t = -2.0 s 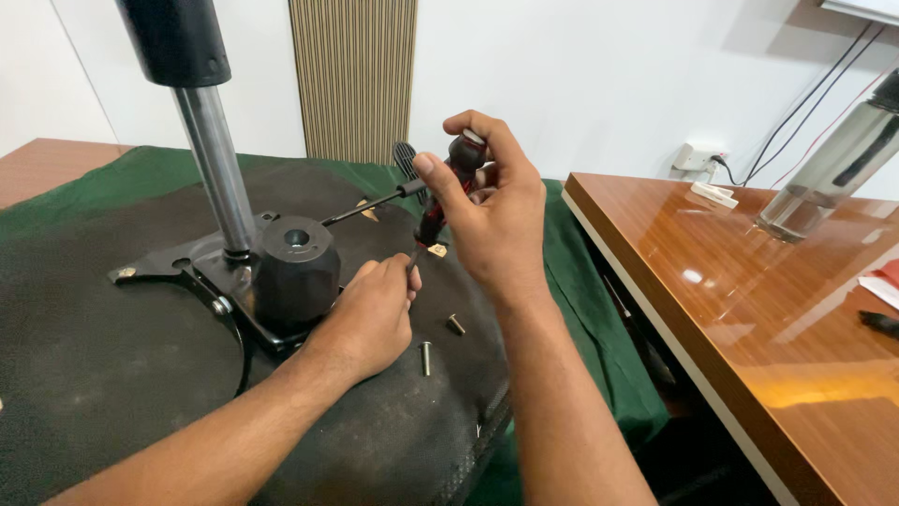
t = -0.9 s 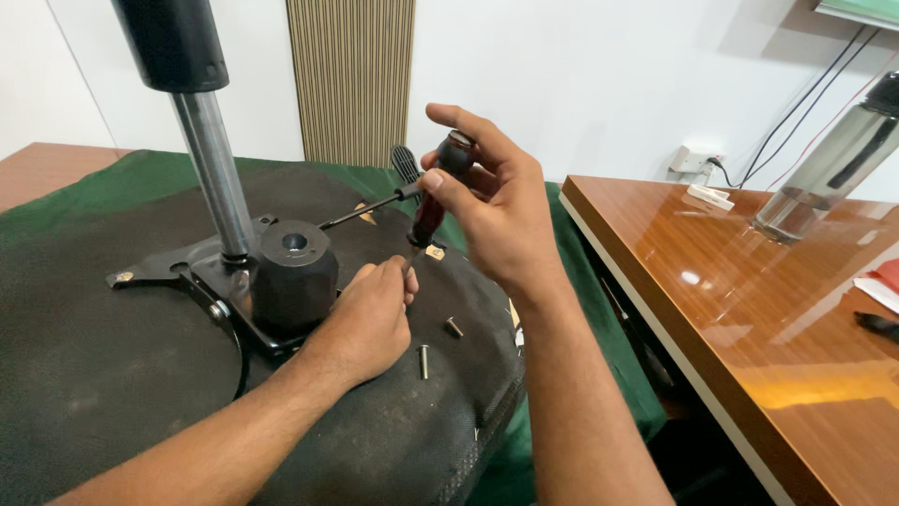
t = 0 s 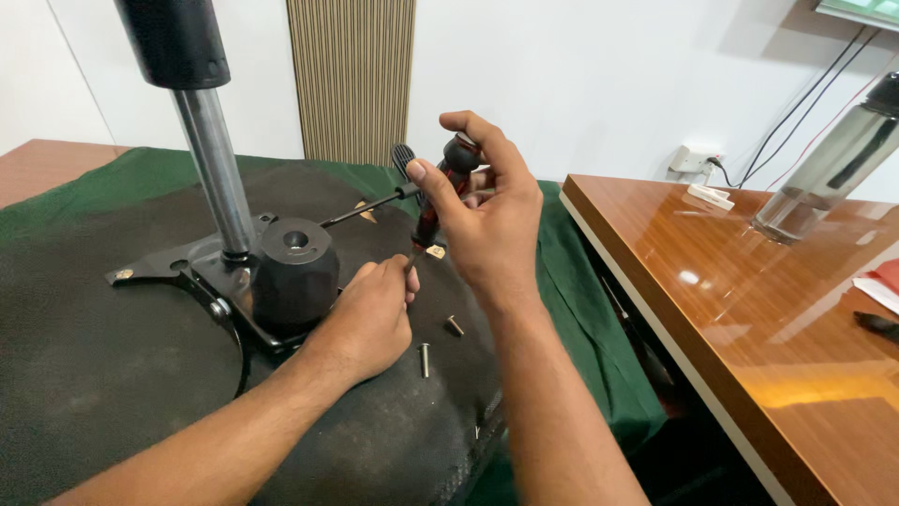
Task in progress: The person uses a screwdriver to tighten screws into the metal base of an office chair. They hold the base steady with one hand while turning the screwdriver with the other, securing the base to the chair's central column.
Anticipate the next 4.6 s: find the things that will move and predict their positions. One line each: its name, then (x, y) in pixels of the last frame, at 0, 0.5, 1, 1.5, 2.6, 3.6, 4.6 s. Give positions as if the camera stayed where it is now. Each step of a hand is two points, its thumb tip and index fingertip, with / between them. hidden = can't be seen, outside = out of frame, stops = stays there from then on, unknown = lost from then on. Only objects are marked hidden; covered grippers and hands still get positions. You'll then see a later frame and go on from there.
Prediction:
right hand: (414, 168)/(444, 123) (421, 176)/(440, 125) (431, 190)/(431, 107) (424, 162)/(448, 119) (424, 179)/(437, 113) (415, 168)/(439, 129) (443, 178)/(443, 103)

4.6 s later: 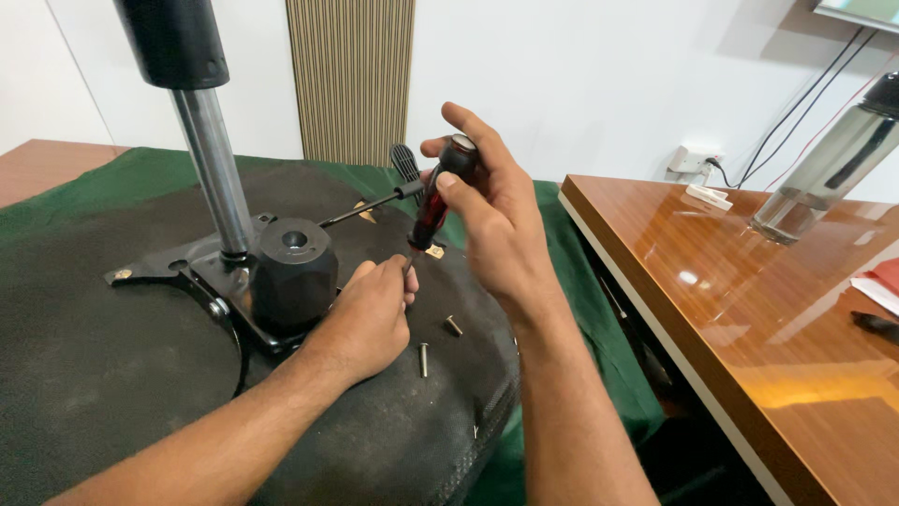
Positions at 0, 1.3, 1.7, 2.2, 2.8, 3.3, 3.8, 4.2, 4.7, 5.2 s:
right hand: (443, 179)/(443, 104) (422, 170)/(438, 127) (432, 184)/(433, 118) (444, 170)/(439, 103) (418, 172)/(437, 131) (420, 185)/(432, 114) (435, 179)/(436, 102) (410, 183)/(433, 130) (452, 178)/(446, 109) (433, 170)/(445, 118)

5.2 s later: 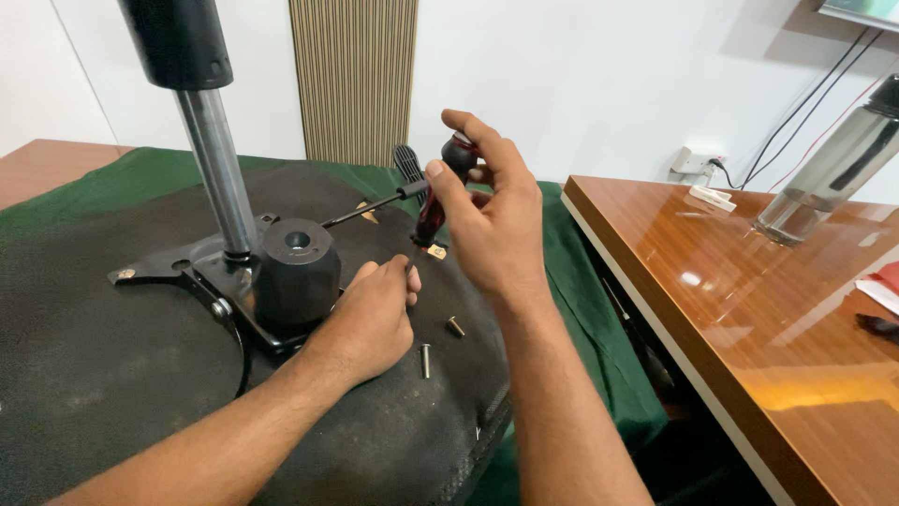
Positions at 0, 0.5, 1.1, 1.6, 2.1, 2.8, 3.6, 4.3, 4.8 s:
right hand: (436, 170)/(449, 117) (419, 183)/(438, 131) (433, 173)/(438, 117) (451, 169)/(445, 109) (412, 171)/(428, 128) (424, 180)/(425, 111) (414, 168)/(445, 128) (423, 179)/(427, 121) (423, 173)/(461, 143)

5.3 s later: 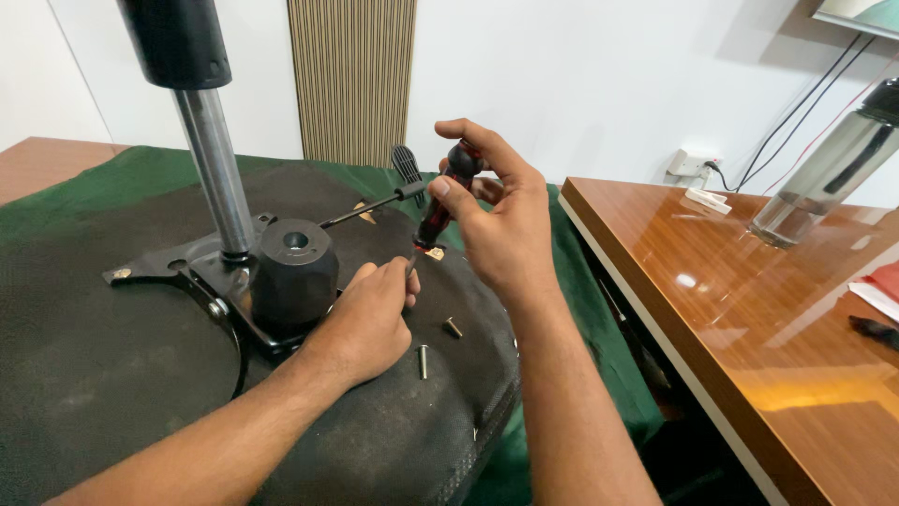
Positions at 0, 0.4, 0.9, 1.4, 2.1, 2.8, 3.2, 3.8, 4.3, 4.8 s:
right hand: (436, 190)/(441, 134) (429, 183)/(434, 141) (409, 169)/(448, 132) (416, 184)/(424, 119) (437, 176)/(448, 119) (419, 190)/(432, 130) (422, 185)/(461, 137) (427, 204)/(436, 130) (417, 196)/(430, 131) (438, 181)/(451, 109)

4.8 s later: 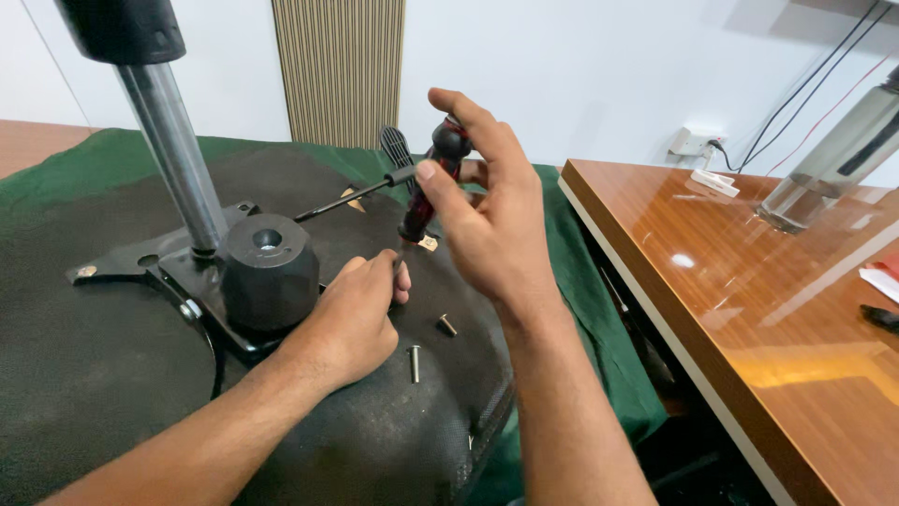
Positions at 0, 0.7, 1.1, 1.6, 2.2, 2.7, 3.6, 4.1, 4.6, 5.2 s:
red and black screwdriver: (424, 200) (411, 198) (420, 199) (419, 197) (421, 200) (421, 202) (438, 215) stops
right hand: (422, 168)/(434, 85) (389, 189)/(400, 106) (390, 174)/(424, 110) (416, 183)/(418, 97) (409, 187)/(420, 113) (392, 169)/(435, 118) (421, 171)/(460, 128) (431, 177)/(452, 109) (421, 176)/(437, 131) (425, 182)/(436, 119)

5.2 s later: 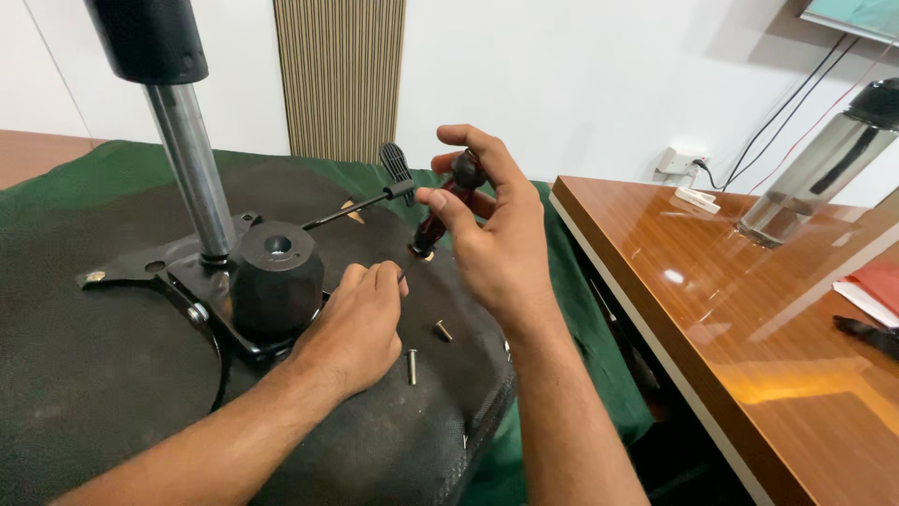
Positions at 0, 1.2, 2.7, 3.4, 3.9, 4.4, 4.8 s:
red and black screwdriver: (437, 219) (423, 220) stops
right hand: (428, 192)/(439, 135) (410, 191)/(427, 145) (416, 199)/(427, 122) (395, 184)/(413, 126) (407, 202)/(414, 107) (389, 191)/(426, 131) (422, 191)/(420, 121)

